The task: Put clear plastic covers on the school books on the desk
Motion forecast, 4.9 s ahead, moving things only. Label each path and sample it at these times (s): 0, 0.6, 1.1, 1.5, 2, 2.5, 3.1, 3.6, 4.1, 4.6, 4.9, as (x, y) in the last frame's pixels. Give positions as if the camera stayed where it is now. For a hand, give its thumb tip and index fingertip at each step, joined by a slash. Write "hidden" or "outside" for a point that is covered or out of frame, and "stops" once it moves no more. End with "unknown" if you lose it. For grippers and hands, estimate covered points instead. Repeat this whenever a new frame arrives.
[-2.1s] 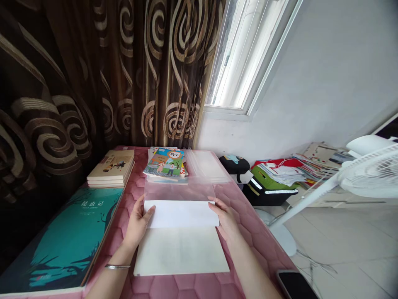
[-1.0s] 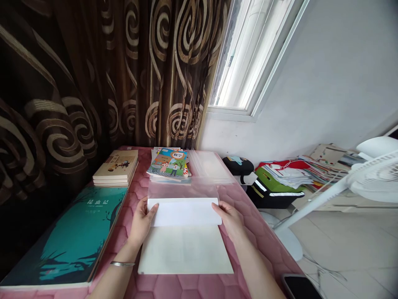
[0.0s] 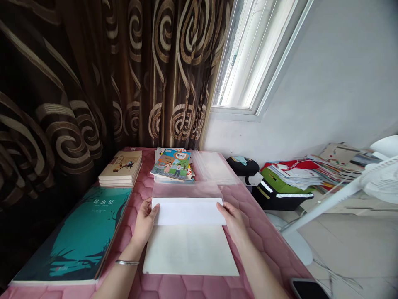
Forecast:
right hand: (217, 204)/(221, 213) (217, 204)/(219, 211) (217, 203)/(222, 213) (216, 204)/(221, 213) (217, 203)/(221, 213) (218, 205)/(219, 211) (216, 206)/(213, 206) unknown

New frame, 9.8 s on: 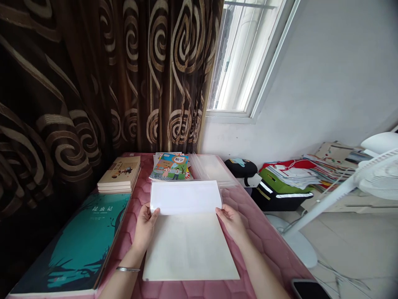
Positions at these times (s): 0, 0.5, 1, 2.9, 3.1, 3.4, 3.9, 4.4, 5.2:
green and cream school book: (188, 228) (189, 227) (188, 228) (184, 260) (185, 259) (184, 254) stops
clear plastic book cover: (186, 195) (185, 195) (186, 194) hidden (184, 221) (183, 217) stops
left hand: (160, 208)/(157, 206) (160, 208)/(157, 206) (160, 209)/(157, 206) outside (188, 258)/(193, 233) (181, 237)/(183, 218) (180, 230)/(177, 213) unknown

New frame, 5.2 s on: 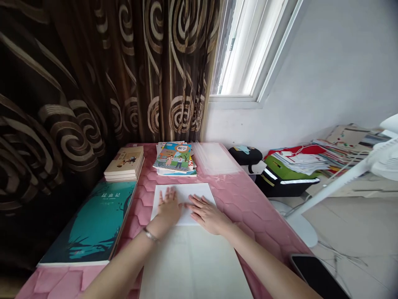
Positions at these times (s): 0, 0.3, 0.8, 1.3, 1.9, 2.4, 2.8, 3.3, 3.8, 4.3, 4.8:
left hand: (177, 203)/(174, 192) (183, 197)/(180, 185) (183, 197)/(178, 185) (165, 195)/(159, 186) (189, 201)/(187, 187) (168, 196)/(165, 186) (183, 200)/(181, 188) (183, 199)/(179, 187) (168, 214)/(165, 201) (173, 223)/(169, 210) (175, 224)/(169, 210)
right hand: (190, 215)/(184, 205) (188, 212)/(185, 200) (184, 193)/(189, 184) (197, 194)/(204, 186) (178, 192)/(182, 184) (196, 194)/(203, 185) (197, 195)/(204, 185) (185, 195)/(191, 185) (197, 194)/(203, 184) (153, 199)/(162, 192) (154, 195)/(159, 187)

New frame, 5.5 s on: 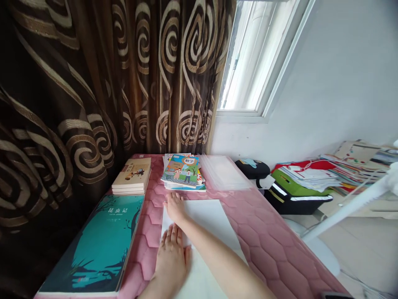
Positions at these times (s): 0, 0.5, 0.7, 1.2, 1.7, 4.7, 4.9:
green and cream school book: (198, 248) (198, 248) (198, 248) (198, 248) (198, 248) (211, 247) (217, 243)
clear plastic book cover: (195, 216) (195, 216) (195, 216) (195, 216) (195, 216) (237, 230) (253, 239)
left hand: (185, 246)/(180, 228) (187, 244)/(183, 226) (218, 244)/(210, 225) (236, 240)/(223, 222) unknown
right hand: (164, 204)/(166, 198) (221, 224)/(215, 213) (224, 220)/(218, 216) (217, 199)/(222, 201) (223, 215)/(225, 205) (235, 216)/(243, 218) (252, 227)/(266, 231)

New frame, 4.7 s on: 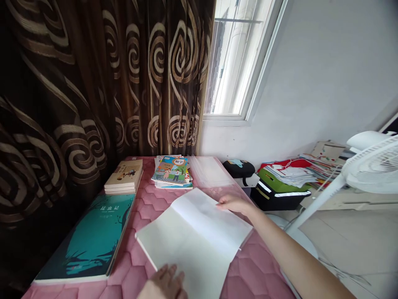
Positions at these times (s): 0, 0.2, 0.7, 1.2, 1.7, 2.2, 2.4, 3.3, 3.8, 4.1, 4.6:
green and cream school book: (194, 236) (199, 232) (199, 228) (184, 230) stops
clear plastic book cover: (215, 218) (227, 226) (228, 224) (195, 223) (182, 227) stops
left hand: (173, 278)/(179, 277) (152, 242)/(165, 237) (149, 222)/(156, 222) (156, 225)/(159, 221) (157, 228)/(161, 220) (158, 241)/(162, 224) (153, 228)/(158, 227) (166, 232)/(165, 217) stops
right hand: (215, 208)/(222, 209) (230, 217)/(241, 220) (234, 212)/(233, 217) (185, 217)/(182, 209) (166, 236)/(163, 221) (157, 203)/(158, 195) (156, 220)/(157, 205) (171, 235)/(171, 220) (178, 205)/(181, 195) (166, 212)/(162, 203) (179, 237)/(180, 219)

